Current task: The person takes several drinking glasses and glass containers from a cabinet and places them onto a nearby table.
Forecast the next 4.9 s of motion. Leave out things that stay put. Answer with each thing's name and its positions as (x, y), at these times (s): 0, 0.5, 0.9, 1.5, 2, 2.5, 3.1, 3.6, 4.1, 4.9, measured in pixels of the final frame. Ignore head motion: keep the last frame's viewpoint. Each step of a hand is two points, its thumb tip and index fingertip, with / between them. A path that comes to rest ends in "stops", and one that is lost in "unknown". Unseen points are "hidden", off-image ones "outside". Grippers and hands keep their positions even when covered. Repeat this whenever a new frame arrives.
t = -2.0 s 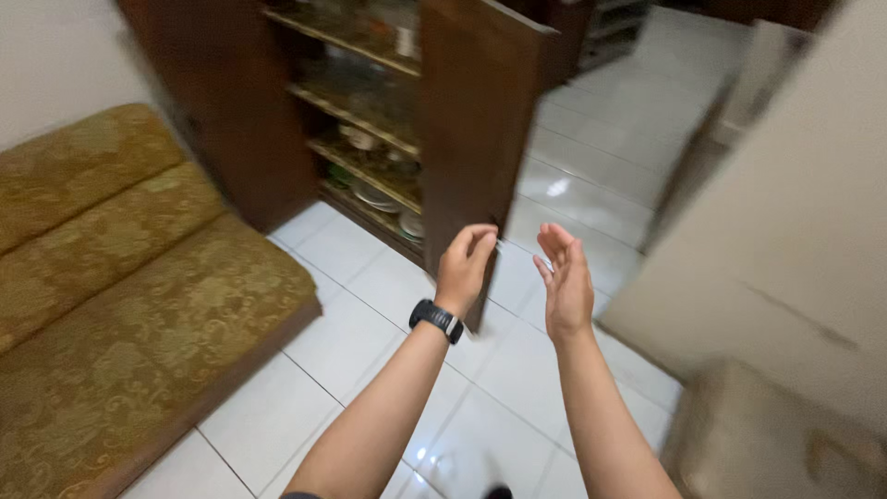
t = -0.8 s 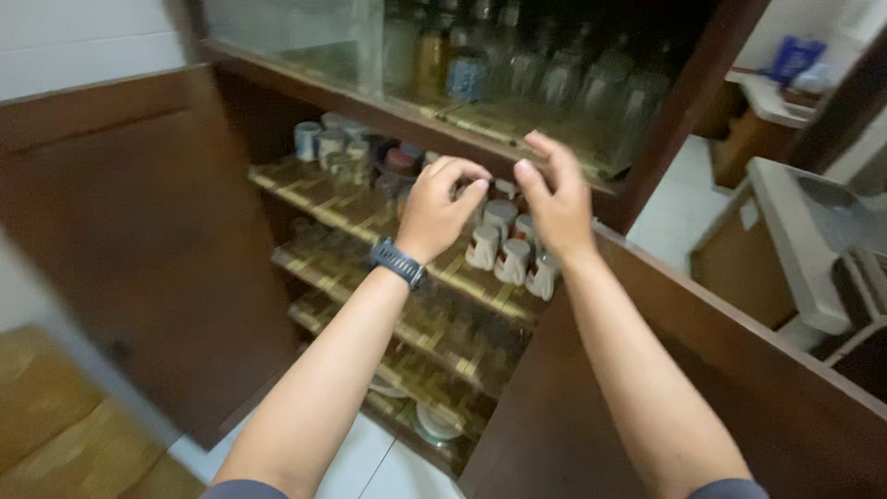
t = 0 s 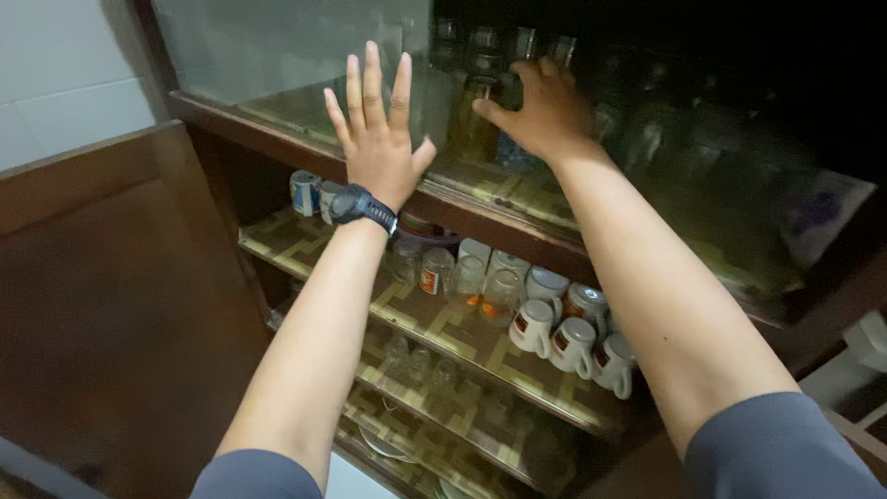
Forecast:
frosted white mug: hidden hidden hidden (424, 82) (503, 73) (617, 396) hidden hidden hidden hidden
amber glass: (478, 118) (487, 108) (492, 102) (582, 75) (655, 100) (800, 399) hidden hidden hidden hidden
blue patterned glass: (517, 150) (505, 146) (532, 144) (596, 132) (616, 188) (714, 487) outside hidden hidden hidden
left hand: (429, 139)/(397, 59) (476, 121)/(486, 80) (466, 50)/(439, 38) (453, 79)/(406, 41) (525, 103)/(475, 39) (530, 341)/(570, 301) outside unknown
right hand: (477, 109)/(521, 63) (462, 100)/(486, 64) (480, 106)/(510, 73) (626, 38)/(633, 53) (731, 117)/(625, 126) (852, 418)/(738, 369) unknown

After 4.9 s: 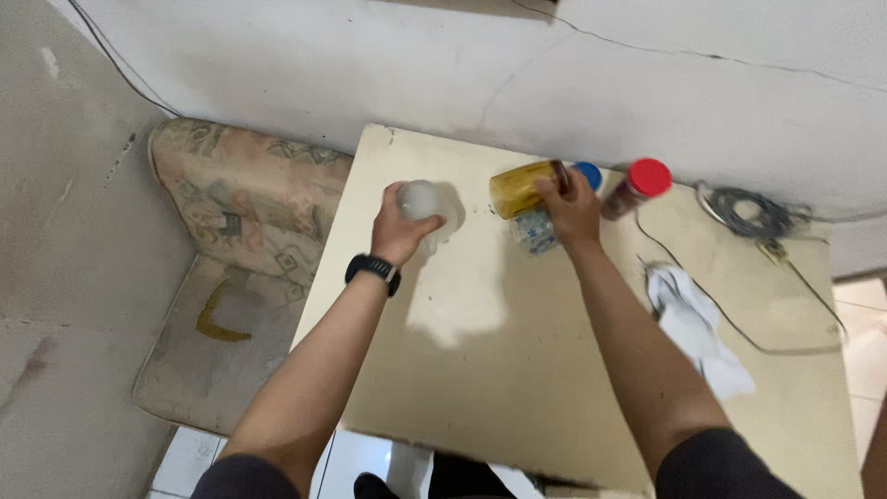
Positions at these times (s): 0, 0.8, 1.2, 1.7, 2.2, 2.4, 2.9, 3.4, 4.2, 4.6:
frosted white mug: (420, 202) (445, 159) (445, 159) (425, 149) stops
amber glass: (527, 189) (486, 172) (486, 170) (469, 178) stops
blue patterned glass: (536, 230) hidden hidden (500, 180) stops
left hand: (441, 218)/(404, 185) (458, 181)/(426, 148) (458, 184)/(418, 143) (368, 204)/(356, 194) outside outside unknown
right hand: (537, 177)/(551, 176) (474, 186)/(491, 157) (477, 191)/(492, 151) (435, 174)/(413, 162) outside outside unknown

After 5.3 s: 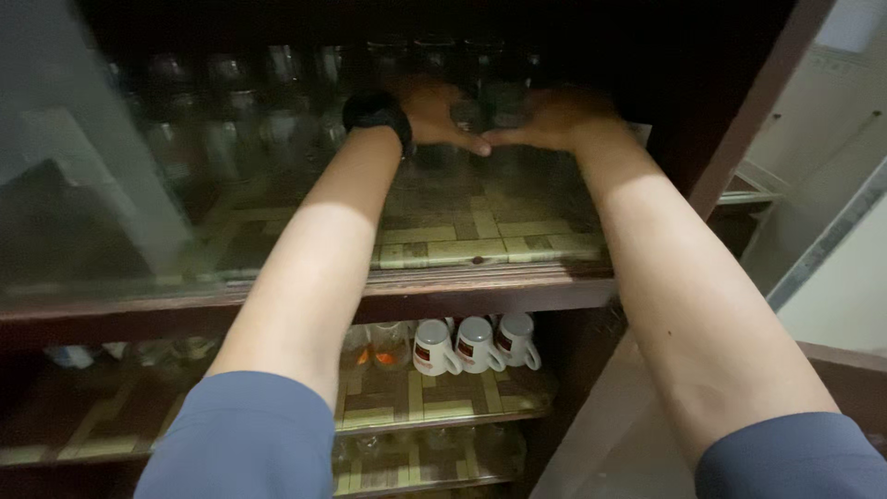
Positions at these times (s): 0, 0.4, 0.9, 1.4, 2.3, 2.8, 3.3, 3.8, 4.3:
clear floral glass: hidden hidden (441, 85) (608, 284) outside outside outside outside outside
clear dimpled glass: hidden hidden (395, 135) (653, 396) outside outside outside outside hidden
clear ribbed glass: (507, 122) (506, 120) (538, 76) outside hidden hidden hidden outside outside
clear drinking glass: hidden hidden (560, 151) outside hidden hidden outside outside hidden
left hand: (486, 155)/(456, 106) (481, 147)/(437, 108) (462, 71)/(416, 7) (516, 256)/(602, 253) outside outside outside outside outside
right hand: (485, 151)/(526, 101) (489, 140)/(543, 114) (588, 28)/(568, 59) outside unknown

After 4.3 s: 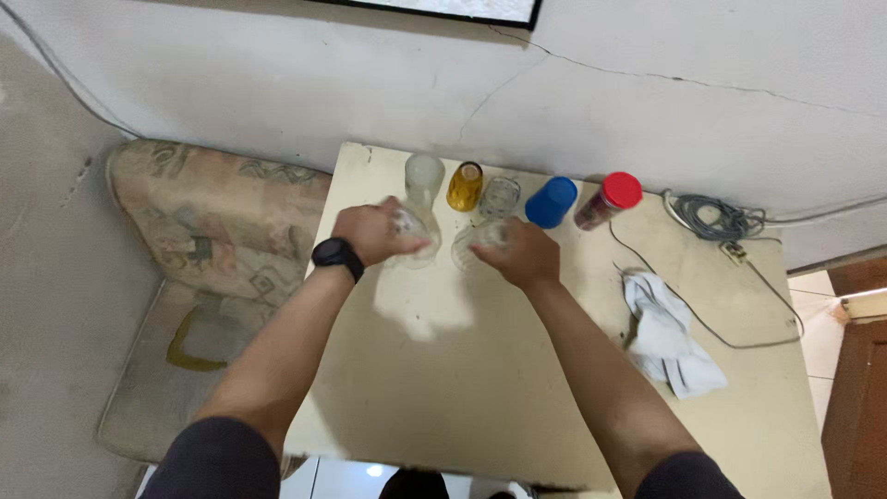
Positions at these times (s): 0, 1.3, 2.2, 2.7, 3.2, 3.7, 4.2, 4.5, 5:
clear floral glass: (412, 230) (411, 209) (425, 298) hidden hidden hidden hidden hidden hidden
clear ribbed glass: (480, 245) (446, 218) (455, 314) hidden hidden hidden hidden hidden hidden
left hand: (425, 245)/(394, 209) (427, 225)/(416, 181) (370, 477)/(365, 473) outside unknown
right hand: (476, 243)/(511, 239) (442, 238)/(469, 194) (374, 397)/(355, 349) outside unknown

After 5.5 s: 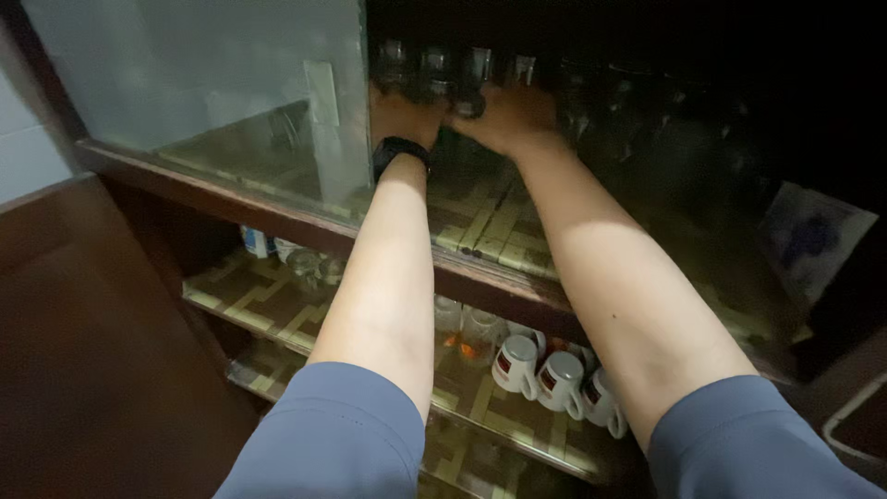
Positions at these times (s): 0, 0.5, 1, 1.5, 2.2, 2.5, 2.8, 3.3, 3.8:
tall clear glass: hidden hidden hidden (546, 150) (532, 126) (537, 133) (565, 146) (755, 390) hidden
clear glass with red logo: hidden hidden hidden hidden hidden hidden (533, 200) (743, 471) outside
tall clear glass: hidden (503, 131) (587, 149) (602, 155) (647, 122) (697, 107) (770, 166) outside hidden
clear drinking glass: hidden hidden hidden hidden (688, 164) (691, 184) (716, 264) outside hidden
left hand: (449, 99)/(387, 88) (459, 99)/(405, 94) (544, 107)/(503, 124) (577, 137)/(545, 69) (564, 128)/(537, 74) (574, 128)/(541, 71) (529, 87)/(556, 120) (647, 279)/(758, 327) outside
right hand: (441, 126)/(488, 86) (479, 129)/(529, 108) (563, 139)/(625, 94) (580, 149)/(620, 110) (665, 93)/(706, 89) (777, 71)/(722, 106) outside/(758, 174) outside unknown

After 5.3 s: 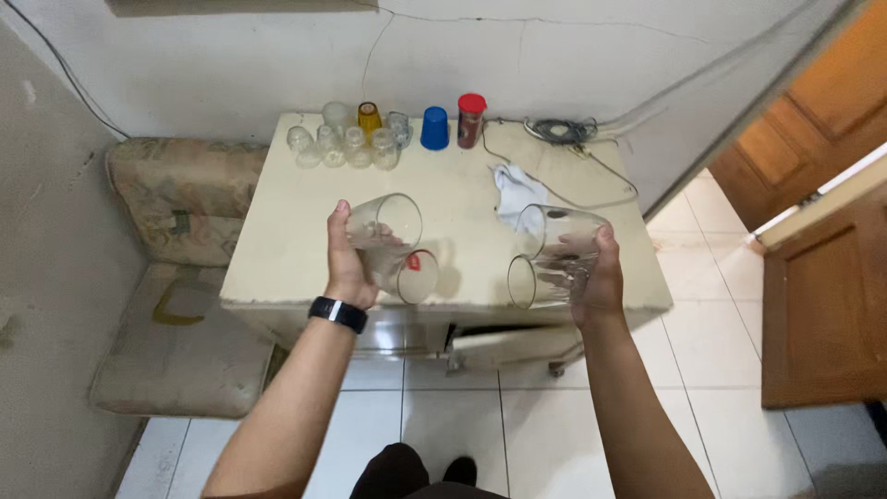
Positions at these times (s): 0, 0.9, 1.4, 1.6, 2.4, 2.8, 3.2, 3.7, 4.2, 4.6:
tall clear glass: (384, 225) (449, 153) (445, 155) (445, 152) (441, 118) hidden hidden hidden hidden hidden
clear glass with red logo: (405, 272) hidden hidden hidden (419, 122) hidden hidden hidden hidden hidden
tall clear glass: (559, 234) (477, 142) (469, 157) (468, 155) (469, 116) hidden hidden hidden hidden hidden
clear drinking glass: (543, 281) hidden hidden hidden (493, 121) hidden hidden hidden hidden hidden
left hand: (338, 204)/(379, 221) (459, 177)/(443, 160) (455, 182)/(439, 163) (455, 180)/(439, 160) (406, 191)/(395, 186) (303, 380)/(283, 380) outside unknown
right hand: (608, 228)/(563, 237) (469, 155)/(490, 143) (465, 177)/(479, 158) (465, 175)/(476, 153) (445, 154)/(431, 146) (334, 304)/(301, 302) outside unknown

